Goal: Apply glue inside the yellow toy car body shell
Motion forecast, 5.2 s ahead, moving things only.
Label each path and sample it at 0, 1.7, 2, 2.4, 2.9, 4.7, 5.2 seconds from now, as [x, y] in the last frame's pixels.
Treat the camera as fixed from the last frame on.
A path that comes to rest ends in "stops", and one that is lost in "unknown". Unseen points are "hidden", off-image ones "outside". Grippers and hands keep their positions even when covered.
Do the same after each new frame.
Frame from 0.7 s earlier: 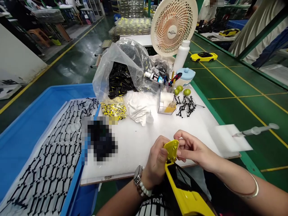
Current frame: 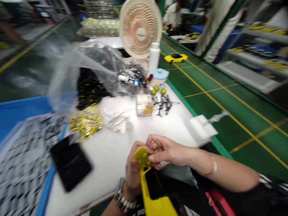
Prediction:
yellow toy car body shell: [155, 192] [150, 199] [150, 199] [149, 201] [149, 200] [146, 191] [147, 192]

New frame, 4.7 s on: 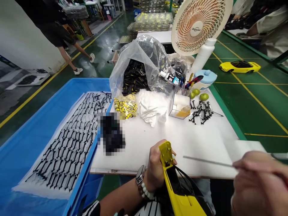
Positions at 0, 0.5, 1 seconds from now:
yellow toy car body shell: [180, 188] [180, 189] [177, 183]

